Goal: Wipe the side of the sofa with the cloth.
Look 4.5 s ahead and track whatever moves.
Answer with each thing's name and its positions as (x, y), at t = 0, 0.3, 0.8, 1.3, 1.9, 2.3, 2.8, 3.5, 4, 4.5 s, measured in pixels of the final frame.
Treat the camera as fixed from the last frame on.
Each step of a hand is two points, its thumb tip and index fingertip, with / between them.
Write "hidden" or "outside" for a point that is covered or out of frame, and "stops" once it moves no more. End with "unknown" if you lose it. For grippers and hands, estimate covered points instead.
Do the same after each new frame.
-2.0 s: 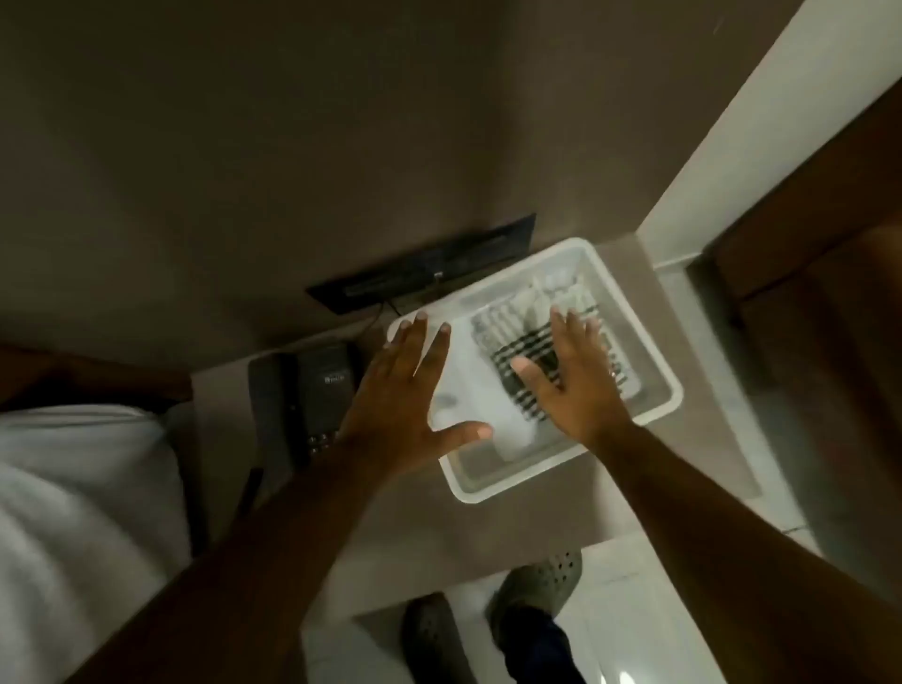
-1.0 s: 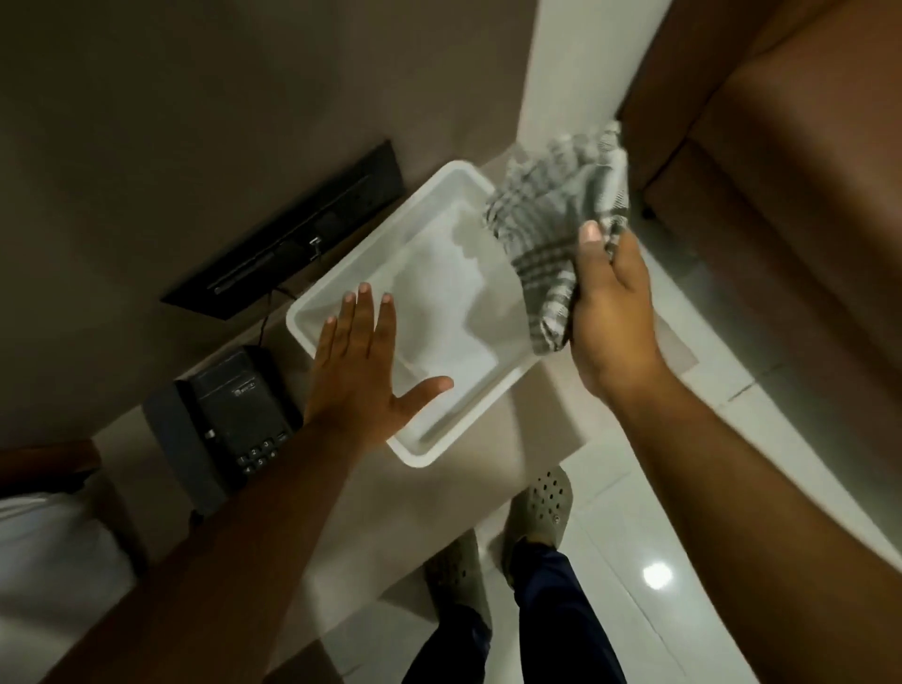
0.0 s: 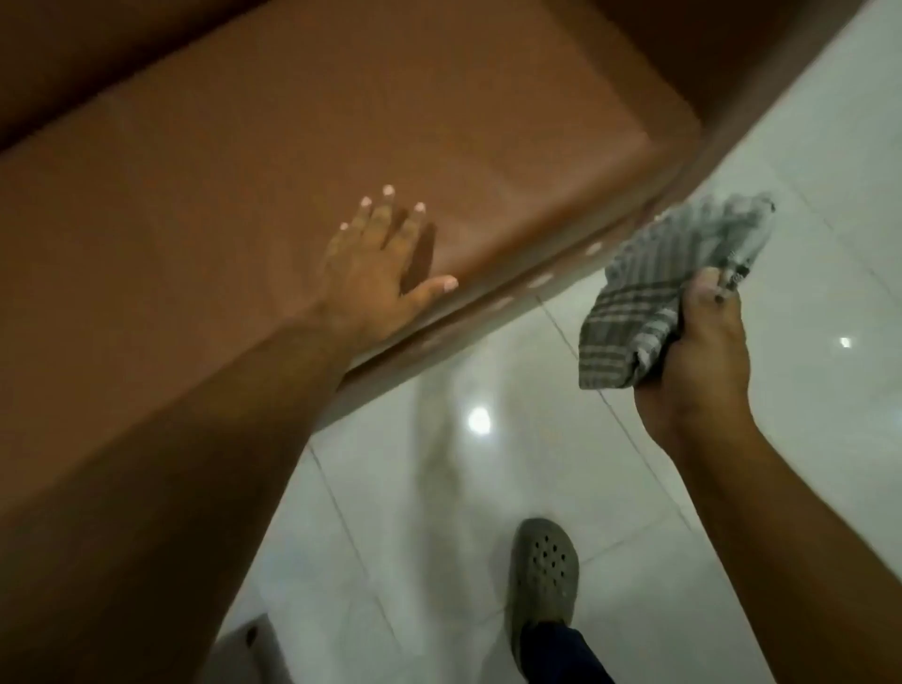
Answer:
gray and white checkered cloth: (662, 282) (742, 283) (589, 247) (631, 234) (635, 219) (599, 255) (441, 342) (508, 314) (560, 269) (538, 294)
left hand: (453, 274)/(417, 200) (638, 186)/(646, 103) (644, 172)/(654, 83) unknown
right hand: (697, 272)/(673, 256) (770, 279)/(741, 263) (609, 228)/(590, 235) (634, 228)/(623, 230) (640, 211)/(625, 214) (603, 254)/(590, 247) (460, 337)/(449, 329) (514, 304)/(508, 307) (558, 267)/(564, 275) (538, 287)/(536, 296)

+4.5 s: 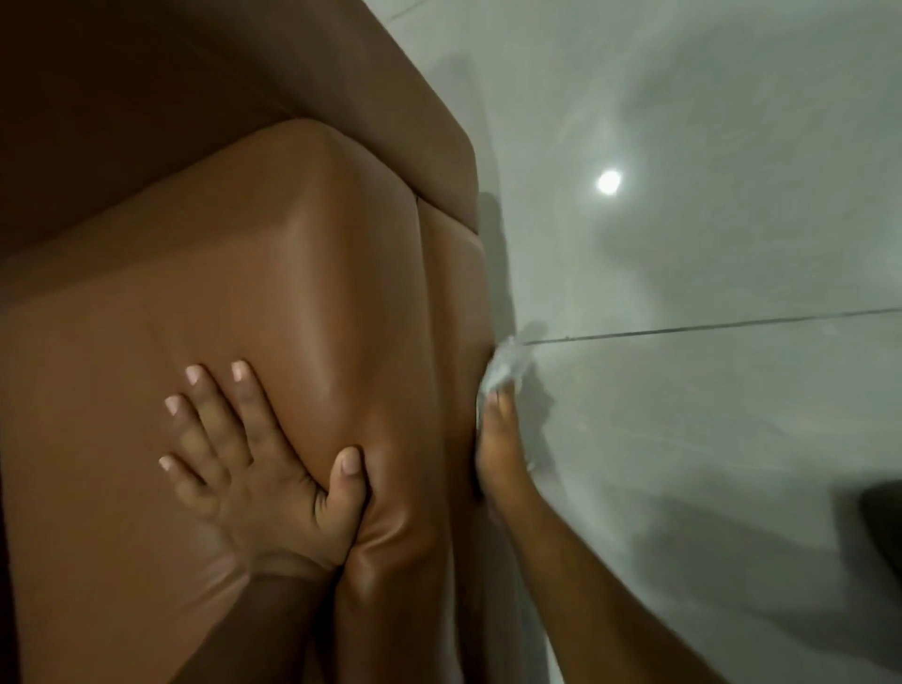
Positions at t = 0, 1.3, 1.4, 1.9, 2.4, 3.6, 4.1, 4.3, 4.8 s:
gray and white checkered cloth: (499, 374) (518, 579) (521, 602) (507, 620) (504, 614) (473, 429) (475, 401) (462, 264) (476, 263)
left hand: (348, 428)/(232, 361) outside/(274, 663) outside/(264, 676) outside/(251, 682) outside/(251, 682) outside/(270, 655) (392, 440)/(243, 343) (389, 432)/(247, 352) (380, 436)/(238, 358)
right hand: (487, 383)/(502, 370) (518, 586)/(503, 573) (521, 611)/(507, 592) (469, 674)/(506, 614) (461, 656)/(490, 597) (448, 490)/(449, 437) (443, 461)/(455, 407) (425, 308)/(433, 265) (488, 243)/(458, 236)

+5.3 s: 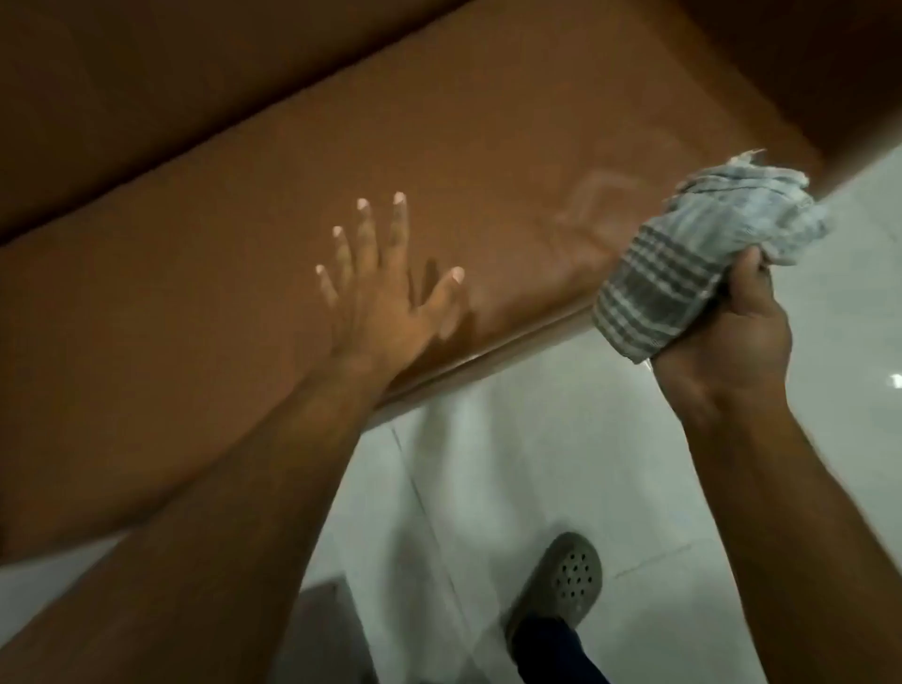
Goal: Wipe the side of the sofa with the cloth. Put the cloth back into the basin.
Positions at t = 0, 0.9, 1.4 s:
gray and white checkered cloth: (698, 251) outside outside
left hand: (457, 267)/(397, 193) outside outside
right hand: (733, 248)/(697, 222) outside outside

